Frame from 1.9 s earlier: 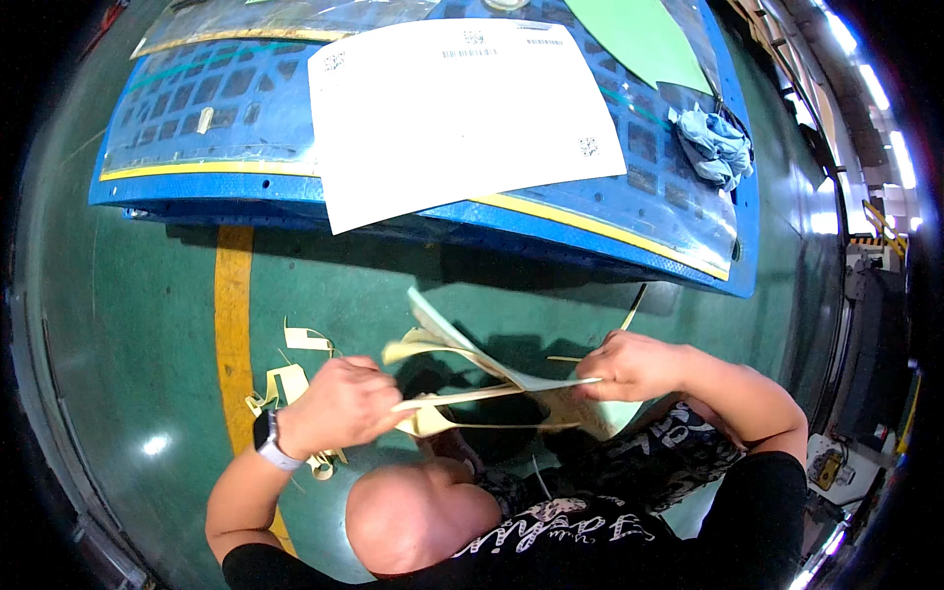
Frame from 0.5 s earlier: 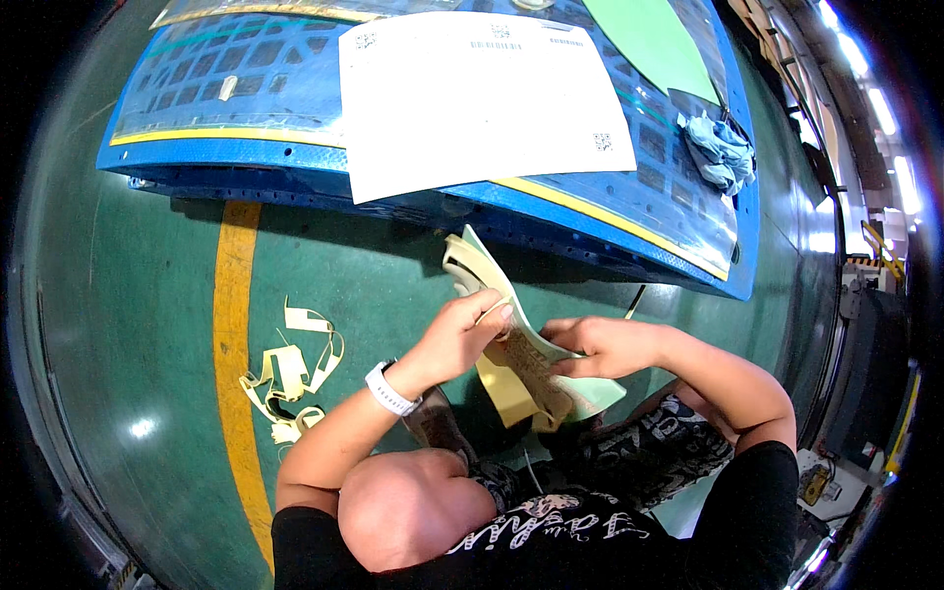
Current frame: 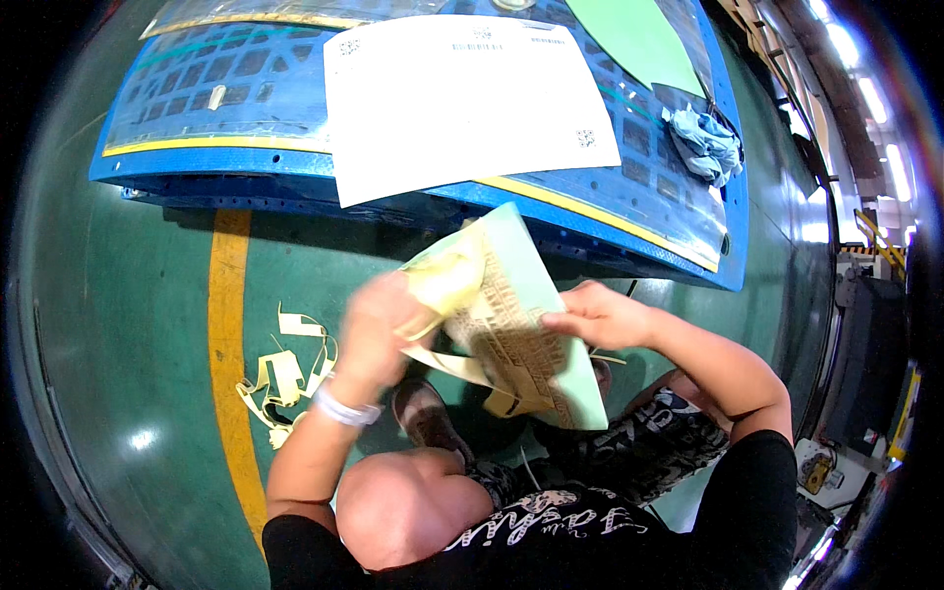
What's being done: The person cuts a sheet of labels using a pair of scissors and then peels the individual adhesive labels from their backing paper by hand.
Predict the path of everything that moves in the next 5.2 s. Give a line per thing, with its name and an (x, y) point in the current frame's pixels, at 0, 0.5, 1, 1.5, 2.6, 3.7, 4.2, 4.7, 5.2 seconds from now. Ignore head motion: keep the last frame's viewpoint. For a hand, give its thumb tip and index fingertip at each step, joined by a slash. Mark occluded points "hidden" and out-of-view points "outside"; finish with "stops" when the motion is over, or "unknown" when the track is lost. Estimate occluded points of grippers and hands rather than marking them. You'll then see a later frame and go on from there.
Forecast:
green label sheet with brown lettering: (519, 317) (514, 326) (495, 338) (532, 331) (489, 308) (462, 331) (496, 317) (516, 322) (488, 308)
yellow backing paper: (445, 302) (450, 351) (464, 369) (499, 300) (468, 304) (377, 365) (466, 309) (481, 311) (441, 304)
left hand: (401, 276)/(409, 298) (420, 345)/(417, 288) (471, 329)/(460, 320) (512, 369)/(515, 363) (503, 362)/(498, 356) (321, 382)/(315, 389) (514, 336)/(479, 335) (512, 353)/(508, 353) (497, 348)/(488, 356)
right hand: (547, 316)/(541, 327) (534, 349)/(527, 355) (541, 352)/(534, 362) (516, 303)/(530, 337) (506, 359)/(506, 356) (518, 371)/(518, 369) (510, 383)/(519, 378) (524, 337)/(524, 350) (503, 330)/(498, 332)

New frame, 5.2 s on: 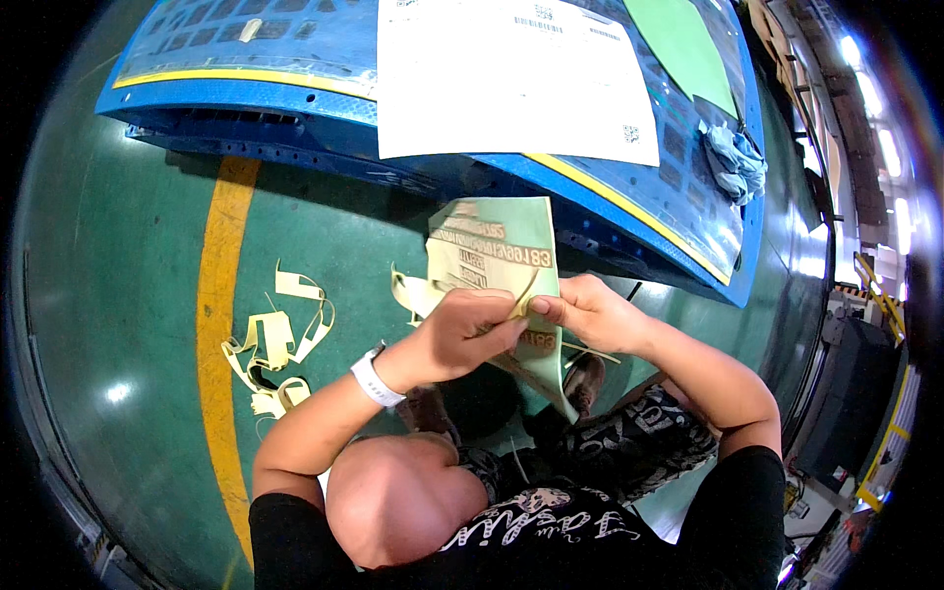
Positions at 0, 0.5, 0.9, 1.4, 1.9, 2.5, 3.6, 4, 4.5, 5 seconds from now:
green label sheet with brown lettering: (513, 288) (512, 311) (481, 332) (509, 346) (508, 336) (495, 319) (528, 274) (531, 277) (504, 305) (621, 116)
yellow backing paper: (465, 277) (472, 290) (480, 374) (417, 375) (372, 335) (387, 318) (470, 313) (462, 310) (418, 338) (599, 131)
left hand: (519, 330)/(507, 337) (528, 345)/(505, 337) (472, 387)/(454, 375) (354, 380)/(324, 385) (223, 326)/(231, 337) (280, 311)/(284, 321) (463, 292)/(452, 302) (488, 288)/(483, 317) (462, 373)/(447, 391) (674, 150)/(644, 201)
right hand: (529, 312)/(519, 314) (522, 355)/(534, 348) (530, 380)/(548, 388) (576, 362)/(568, 372) (607, 344)/(602, 366) (577, 354)/(578, 367) (598, 302)/(583, 304) (588, 273)/(577, 275) (577, 286)/(566, 247) (705, 98)/(703, 105)

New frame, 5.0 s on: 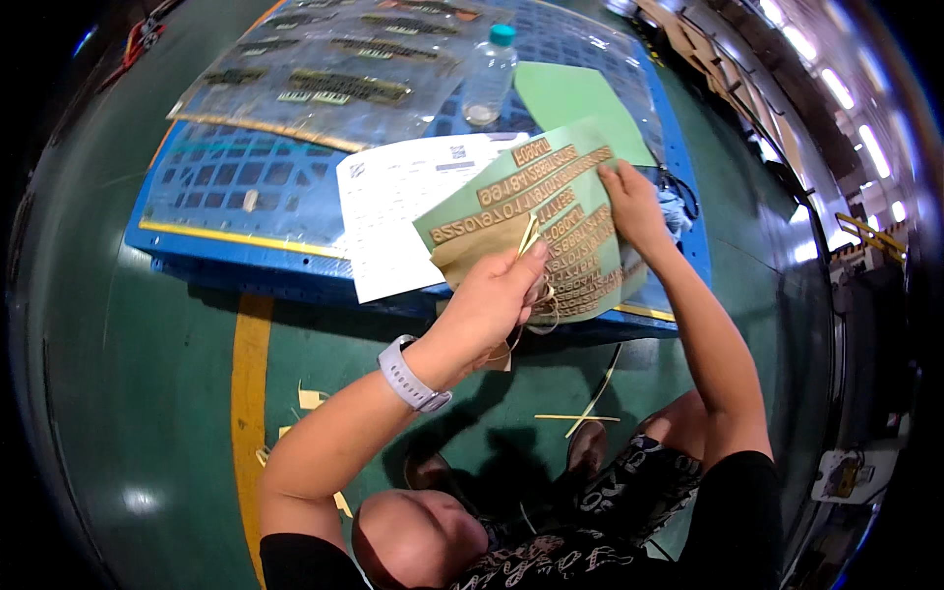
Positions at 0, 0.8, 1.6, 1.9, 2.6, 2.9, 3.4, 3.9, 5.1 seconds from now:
green label sheet with brown lettering: (538, 218) (548, 256) (533, 243) (536, 247) (544, 245) (541, 246) (543, 256) (550, 247) (533, 341)
yellow backing paper: (487, 258) (561, 326) (520, 334) (518, 312) (531, 349) (524, 325) (540, 356) (558, 359) (585, 425)
left hand: (546, 250)/(532, 295) (441, 406)/(426, 448) (472, 458)/(455, 456) (481, 331)/(474, 337) (502, 333)/(504, 339) (508, 330)/(507, 344) (528, 331)/(535, 324) (552, 333)/(556, 328) (486, 436)/(498, 422)
right hand: (602, 173)/(607, 178) (564, 178)/(577, 188) (579, 174)/(589, 186) (583, 178)/(599, 176) (488, 322)/(525, 330) (519, 323)/(541, 330) (555, 346)/(573, 341) (536, 335)/(570, 330) (645, 394)/(666, 389)

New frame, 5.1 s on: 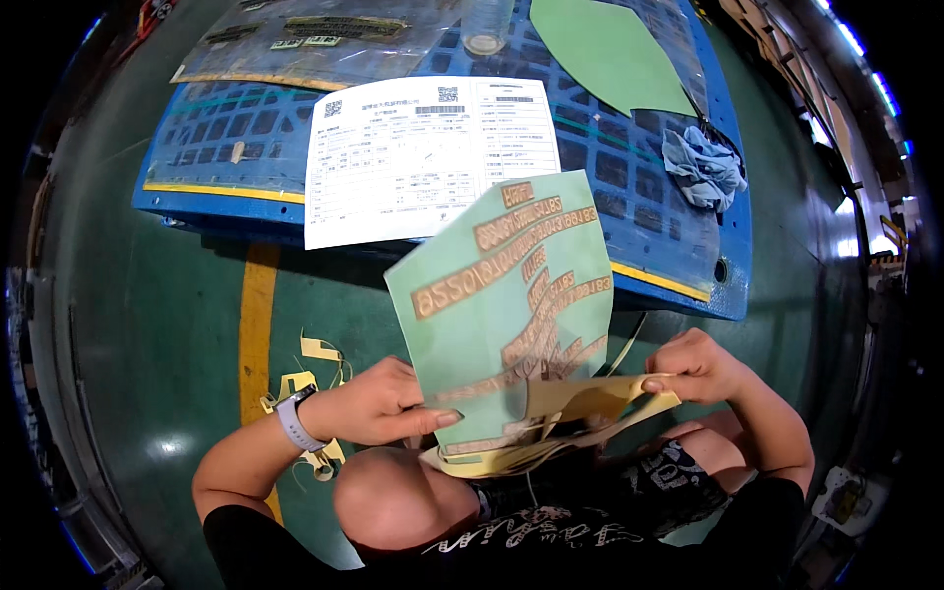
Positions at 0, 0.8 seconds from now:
green label sheet with brown lettering: (504, 310) (407, 270)
yellow backing paper: (575, 413) (764, 311)
left hand: (449, 414)/(467, 399) (334, 312)/(358, 302)
right hand: (650, 387)/(678, 383) (783, 328)/(780, 347)

